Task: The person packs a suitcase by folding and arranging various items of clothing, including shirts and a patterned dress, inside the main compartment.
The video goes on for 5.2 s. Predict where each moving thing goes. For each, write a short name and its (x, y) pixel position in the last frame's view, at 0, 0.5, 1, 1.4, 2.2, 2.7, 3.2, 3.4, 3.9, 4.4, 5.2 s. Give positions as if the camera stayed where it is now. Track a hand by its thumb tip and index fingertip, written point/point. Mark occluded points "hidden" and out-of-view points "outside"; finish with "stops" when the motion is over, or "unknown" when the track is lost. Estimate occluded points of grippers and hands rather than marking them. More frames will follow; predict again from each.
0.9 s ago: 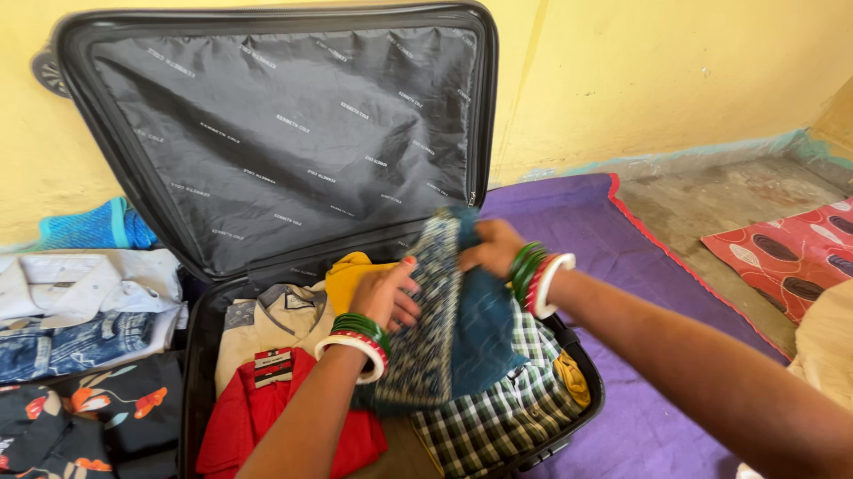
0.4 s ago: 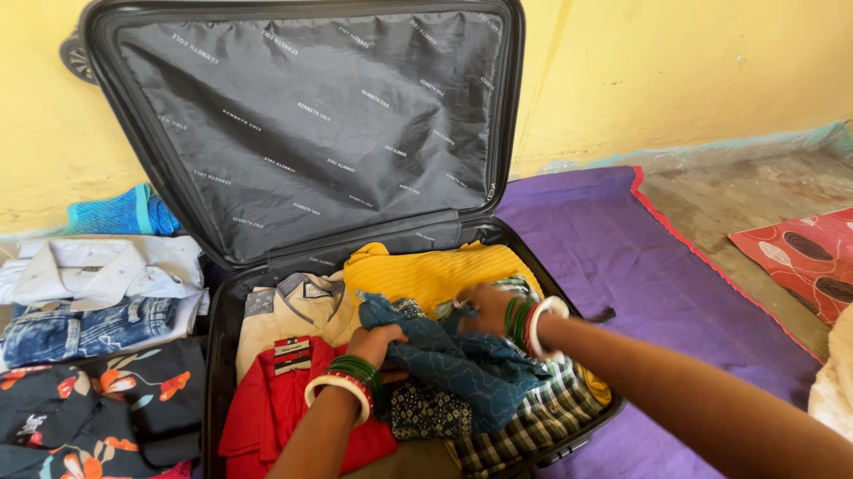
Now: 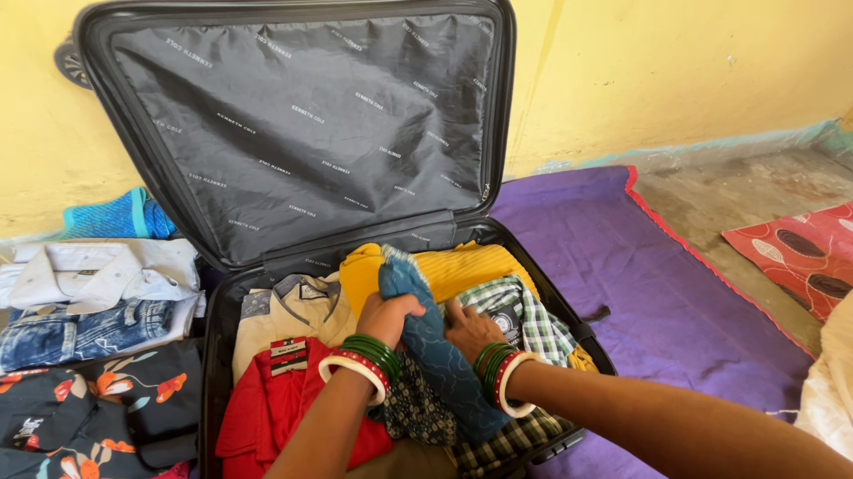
teal patterned dress: (433, 353) (394, 252) (392, 290) (387, 290) (426, 286) (419, 295) (416, 293) (408, 288) (390, 298) (376, 292) (372, 294)
left hand: (415, 304)/(417, 303) (300, 238)/(286, 239) (319, 299)/(275, 265) (378, 329)/(354, 285) (389, 332)/(359, 281) (293, 325)/(242, 327) (300, 313)/(273, 306) (267, 283)/(248, 278) (222, 329)/(175, 312) (427, 323)/(410, 286) (405, 297)/(395, 291)
right hand: (469, 335)/(450, 326) (523, 233)/(529, 220) (466, 261)/(486, 231) (426, 321)/(416, 266) (582, 249)/(587, 235) (571, 254)/(571, 237) (556, 272)/(550, 245) (560, 259)/(549, 230) (547, 274)/(551, 251) (533, 279)/(553, 241) (515, 269)/(512, 251)

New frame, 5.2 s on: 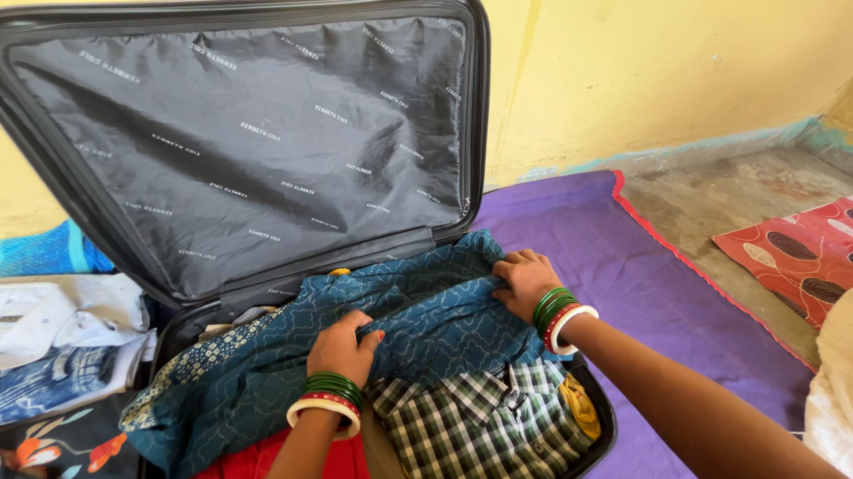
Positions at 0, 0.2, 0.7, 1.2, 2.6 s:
teal patterned dress: (344, 330) (337, 331) (345, 340) (352, 346) (341, 361)
left hand: (380, 333)/(369, 325) (384, 343)/(372, 326) (338, 279)/(328, 266) (352, 288)/(358, 261) (429, 343)/(422, 288)
right hand: (500, 293)/(496, 273) (505, 288)/(497, 278) (469, 261)/(465, 221) (481, 239)/(480, 232) (432, 320)/(436, 284)

